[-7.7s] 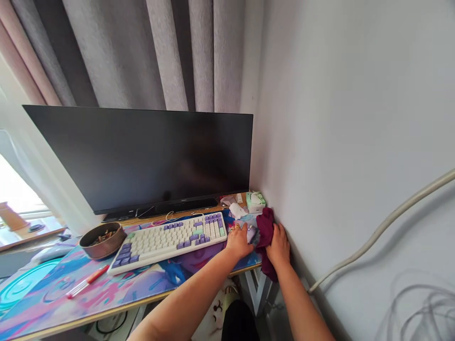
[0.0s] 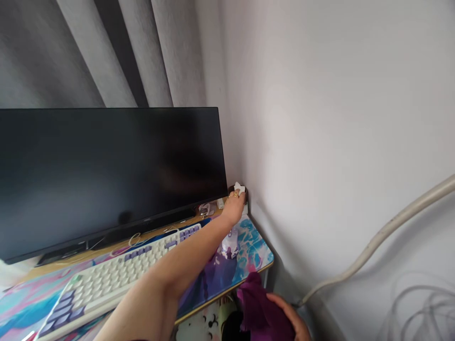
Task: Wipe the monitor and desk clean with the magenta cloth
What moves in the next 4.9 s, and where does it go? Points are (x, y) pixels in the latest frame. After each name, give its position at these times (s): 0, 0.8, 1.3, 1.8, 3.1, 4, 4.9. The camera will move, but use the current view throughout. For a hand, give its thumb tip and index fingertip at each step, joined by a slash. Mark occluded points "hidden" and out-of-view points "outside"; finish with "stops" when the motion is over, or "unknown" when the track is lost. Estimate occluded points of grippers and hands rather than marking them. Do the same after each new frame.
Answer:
magenta cloth: (260, 309) (252, 266) (215, 294) (191, 295) outside (205, 304) outside
left hand: (242, 204)/(245, 196) outside outside outside outside/(39, 321) unknown
right hand: (271, 338)/(267, 297) (254, 274)/(249, 256) (219, 279)/(211, 264) (198, 262)/(192, 241) (34, 335)/(8, 320) (200, 280)/(201, 248) outside

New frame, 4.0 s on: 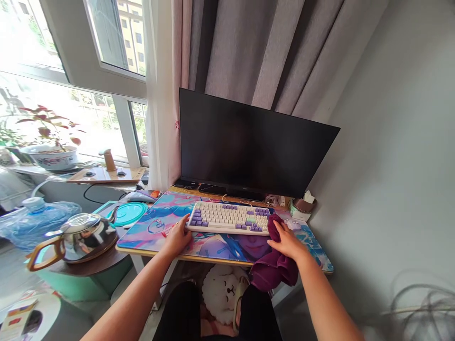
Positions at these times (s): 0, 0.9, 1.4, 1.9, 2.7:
magenta cloth: (274, 260) (190, 266) (167, 247) (154, 249) (131, 253)
red and white pen-shaped tube: hidden (172, 230) (144, 236) (140, 234) (126, 227)
right hand: (274, 243)/(275, 223) (184, 257)/(181, 245) (160, 241)/(172, 221) unknown

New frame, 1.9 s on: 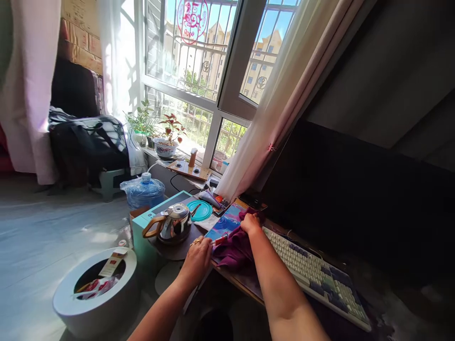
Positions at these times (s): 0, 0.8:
magenta cloth: (228, 263) (215, 260)
red and white pen-shaped tube: (220, 241) (217, 231)
left hand: (210, 244)/(214, 248) (212, 235)/(212, 233)

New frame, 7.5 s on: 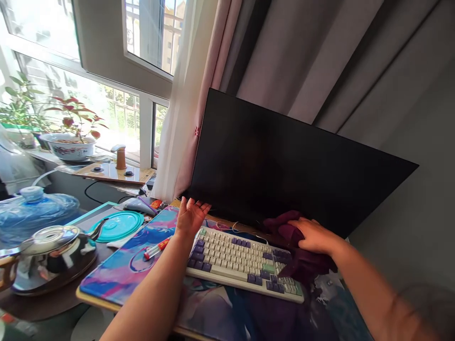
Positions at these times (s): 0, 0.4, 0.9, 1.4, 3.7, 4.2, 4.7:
magenta cloth: (294, 239) (321, 252) (358, 256) hidden (198, 191) (186, 193) (191, 177)

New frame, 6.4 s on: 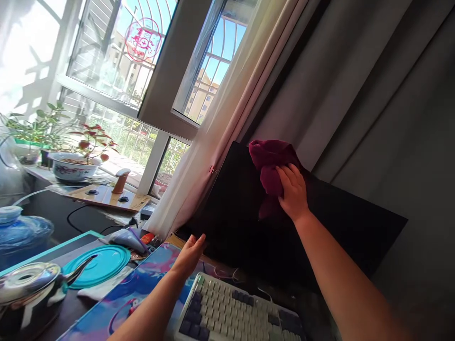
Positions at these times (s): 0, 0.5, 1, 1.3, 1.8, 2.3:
magenta cloth: (272, 170) (240, 243) (266, 196) (269, 166) (210, 212) (246, 240)
right hand: (277, 184)/(272, 168) (250, 250)/(236, 250) (277, 203)/(264, 192) (269, 179)/(268, 154) (216, 220)/(203, 208) (256, 246)/(243, 239)

